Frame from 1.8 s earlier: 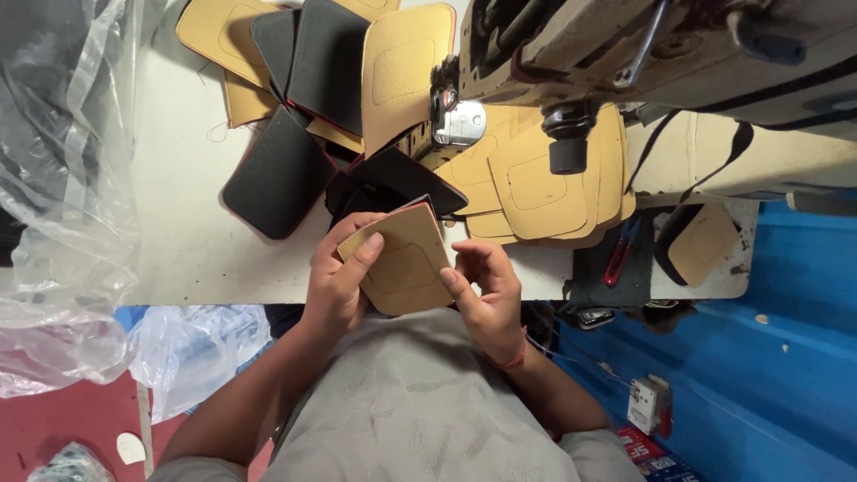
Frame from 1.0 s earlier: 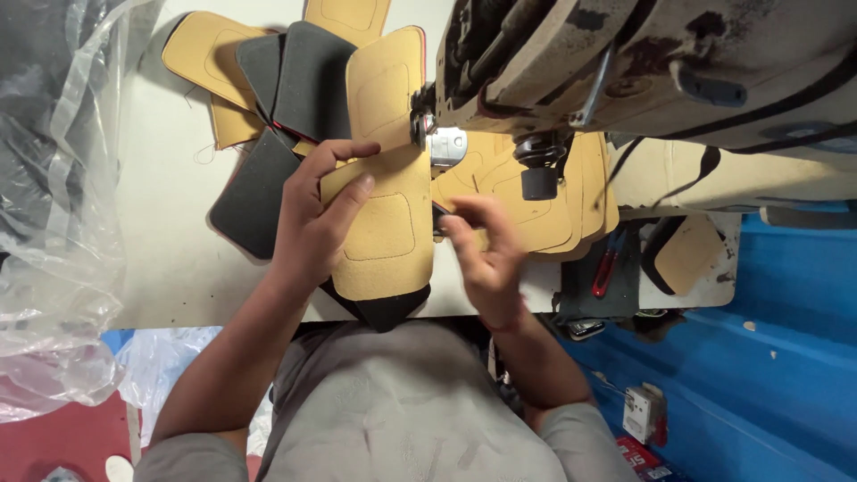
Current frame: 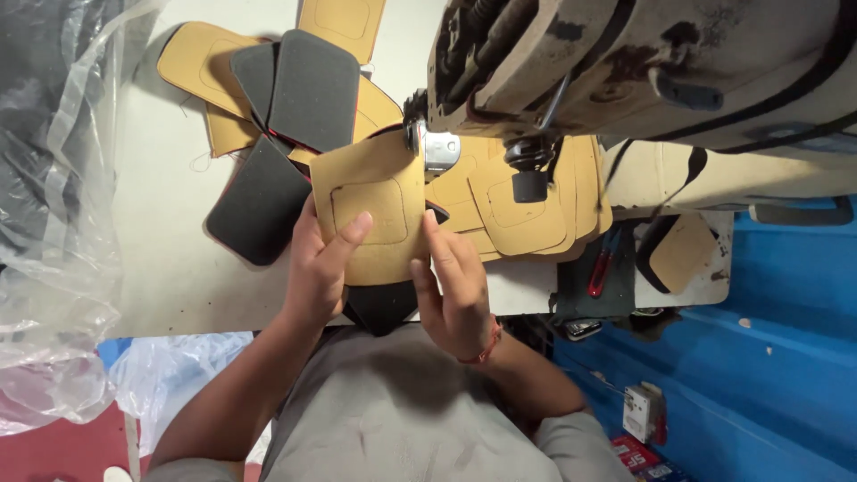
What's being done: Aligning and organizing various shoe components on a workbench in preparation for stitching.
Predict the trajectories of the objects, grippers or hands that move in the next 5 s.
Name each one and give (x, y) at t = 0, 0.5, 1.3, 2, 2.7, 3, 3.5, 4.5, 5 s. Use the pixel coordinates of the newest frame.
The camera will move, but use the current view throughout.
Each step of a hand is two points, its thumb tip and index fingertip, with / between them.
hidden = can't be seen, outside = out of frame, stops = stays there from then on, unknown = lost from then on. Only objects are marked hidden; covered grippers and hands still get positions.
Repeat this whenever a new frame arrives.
tan and black shoe tongue: (370, 212) (372, 208) (368, 142) (354, 119) (350, 167) (350, 154) (349, 143) (363, 186) (369, 195)
left hand: (364, 217)/(358, 176) (362, 227)/(374, 196) (367, 171)/(378, 147) (364, 137)/(366, 121) (384, 198)/(382, 186) (390, 176)/(386, 160) (356, 165)/(394, 184) (332, 191)/(316, 159) (347, 210)/(340, 184)
right hand: (420, 262)/(430, 217) (422, 271)/(411, 277) (426, 204)/(412, 220) (417, 264)/(409, 263) (409, 277)/(402, 272) (408, 276)/(401, 271) (407, 279)/(401, 275) (395, 255)/(385, 240) (408, 260)/(406, 271)

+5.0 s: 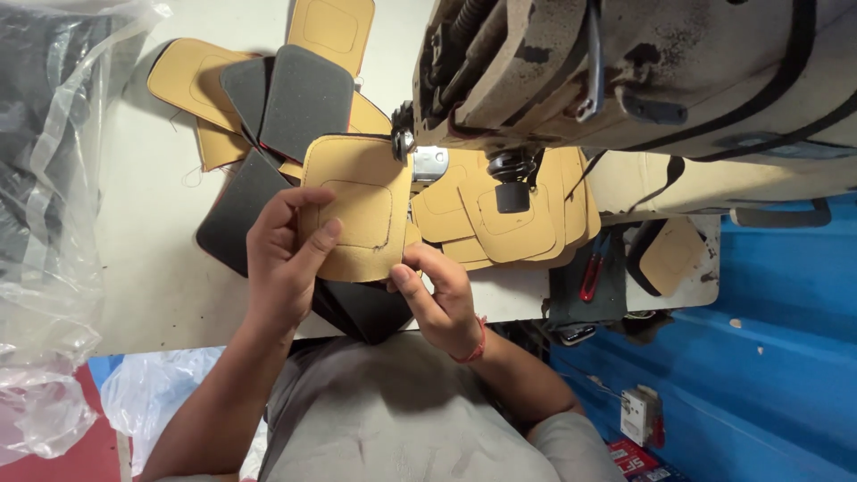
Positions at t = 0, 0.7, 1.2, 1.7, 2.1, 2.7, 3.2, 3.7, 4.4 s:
tan and black shoe tongue: (356, 208) (357, 189) (355, 134) (357, 105) (355, 119) stops
tan shoe tongue panel: (512, 217) (512, 217) (512, 217) (512, 217) (512, 217) (508, 217) (507, 244) (397, 278) (394, 291)
black padded tongue piece: hidden hidden hidden hidden hidden (362, 287) (362, 287) (364, 283) (377, 245)
tan and black shoe tongue: (382, 246) (382, 246) (382, 246) (382, 246) (382, 246) (329, 217) (278, 169) stops
left hand: (335, 223)/(328, 197) (368, 229)/(350, 195) (365, 176)/(348, 144) (364, 146)/(345, 114) (331, 170)/(256, 130) (270, 219)/(276, 204) (226, 214)/(240, 206) (366, 303)/(351, 256) (360, 261)/(379, 249)
right hand: (398, 270)/(396, 281) (418, 238)/(404, 246) (592, 235)/(596, 221) (698, 218)/(744, 207) (594, 229)/(620, 215) (498, 228)/(540, 191) (518, 250)/(517, 232) (419, 285)/(416, 275) (434, 294)/(426, 279)

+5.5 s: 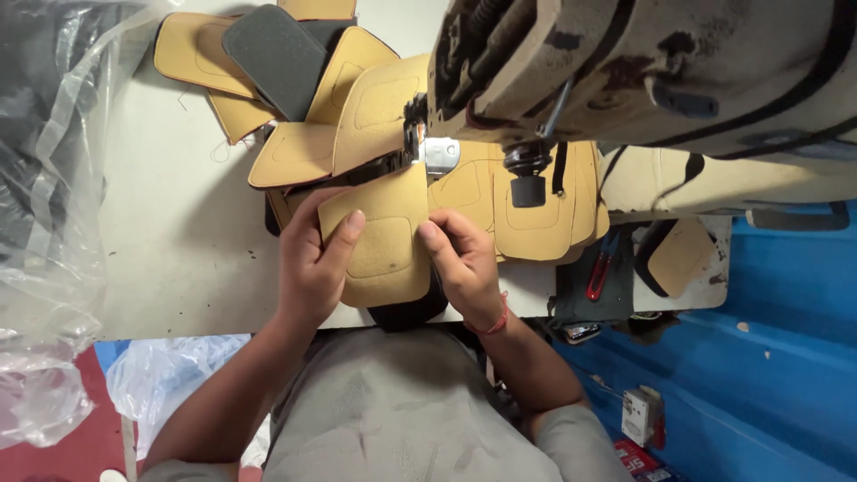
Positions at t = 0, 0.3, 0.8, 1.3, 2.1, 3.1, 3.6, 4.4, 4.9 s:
tan shoe tongue panel: (379, 241) (373, 225) (371, 223) (370, 209) (368, 181) (346, 114) (344, 174) (346, 147) (345, 172)
black padded tongue piece: (368, 171) (374, 149) hidden hidden hidden hidden hidden hidden hidden
sewing machine reverse lever: (798, 218) (798, 218) (777, 220) (800, 218) stops
left hand: (358, 216)/(358, 201) (351, 197)/(351, 180) (347, 190)/(354, 171) (362, 238)/(352, 198) (362, 217)/(370, 190) (356, 145)/(357, 130) (362, 209)/(370, 203) (362, 164)/(384, 169) (356, 201)/(403, 212)
right hand: (427, 228)/(417, 228) (458, 219)/(454, 213) (695, 221)/(753, 214) (429, 261)/(431, 246) (418, 247)/(408, 258) (399, 266)/(394, 269) (398, 277)/(394, 275) (395, 277)/(394, 274) (404, 286)/(401, 274)

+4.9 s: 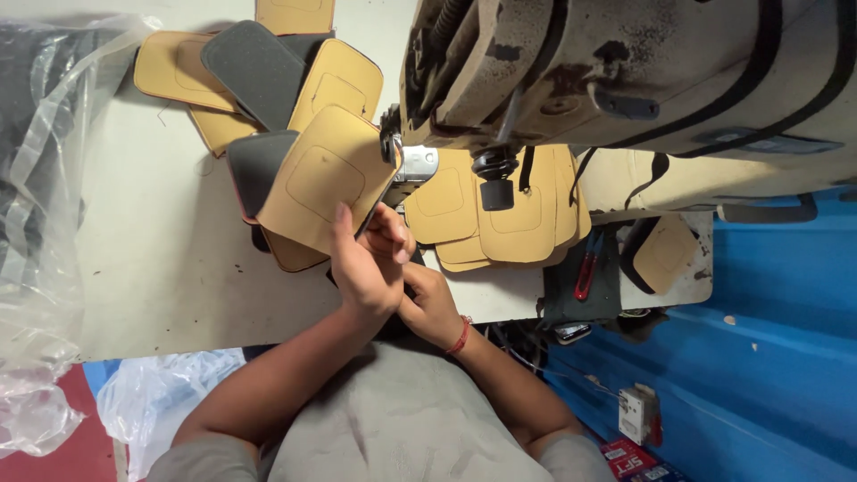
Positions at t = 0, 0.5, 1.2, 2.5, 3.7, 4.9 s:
tan shoe tongue panel: (327, 181) (366, 198) (351, 197) (343, 95) (371, 105) (371, 105)
tan shoe tongue panel: (516, 214) (516, 214) (516, 214) (516, 214) (511, 235) (374, 270)
black padded tongue piece: (381, 263) (381, 263) (381, 263) (381, 263) (402, 307) (409, 231)
left hand: (338, 209)/(385, 219) (375, 358)/(374, 342) (354, 243)/(322, 200) (350, 141)/(318, 97) (389, 312)/(396, 296) (353, 255)/(364, 238)
right hand: (391, 293)/(388, 281) (418, 267)/(405, 260) (406, 252)/(392, 252) (687, 209)/(721, 199) (537, 245)/(527, 216) (418, 286)/(426, 271)

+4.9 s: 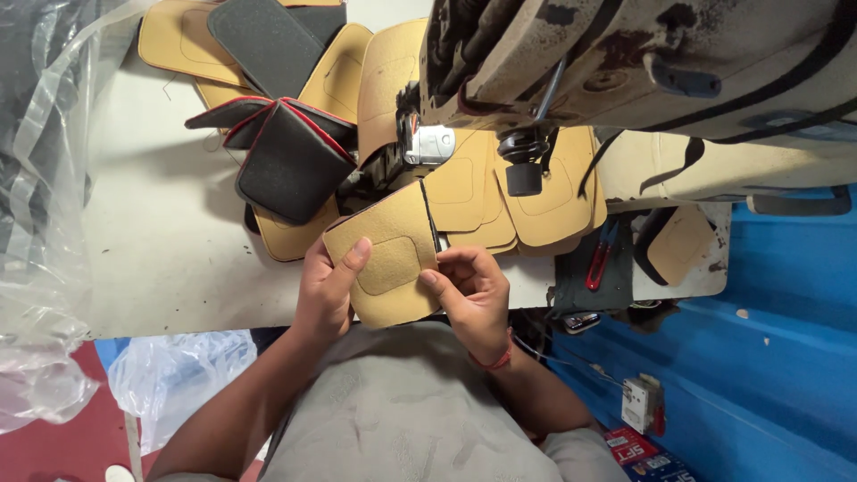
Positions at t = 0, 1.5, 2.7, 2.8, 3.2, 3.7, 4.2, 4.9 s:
tan shoe tongue panel: (386, 258) (366, 212) (358, 199) (359, 195) (355, 155) (350, 115) (337, 137) (336, 161)
left hand: (364, 242)/(376, 225) (357, 182)/(357, 178) (354, 231)/(359, 209) (357, 237)/(359, 208) (359, 201)/(366, 191) (356, 150)/(361, 139) (350, 161)/(359, 156) (335, 173)/(341, 160)
right hand: (429, 275)/(438, 261) (706, 204)/(762, 196) (412, 261)/(398, 261) (413, 257)/(396, 255) (410, 221)/(395, 228) (404, 219)/(390, 232) (399, 259)/(394, 267) (400, 266)/(395, 273)

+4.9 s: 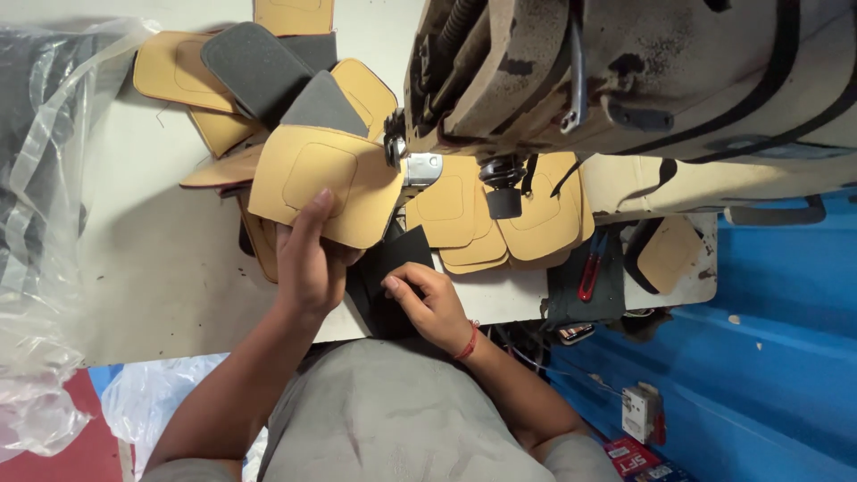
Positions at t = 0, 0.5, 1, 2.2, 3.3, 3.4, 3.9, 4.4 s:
tan shoe tongue panel: (324, 182) (331, 185) (329, 155) (337, 196) (344, 153) (344, 141) (338, 109) (272, 51)
sewing machine reverse lever: (775, 213) (775, 213) (775, 213) (775, 213) (775, 213) (775, 213) (743, 217) (774, 209)
left hand: (325, 193)/(330, 180) (339, 197)/(347, 197) (328, 173)/(346, 176) (316, 203)/(296, 169) (354, 184)/(332, 145) (352, 174)/(330, 135) (347, 144)/(321, 108) (266, 85)/(264, 49)
right hand: (392, 282)/(388, 288) (389, 283)/(386, 287) (388, 284)/(387, 287) (383, 263)/(368, 247) (463, 228)/(457, 220) (566, 234)/(574, 222) (678, 217)/(721, 205) (708, 210)/(720, 194)

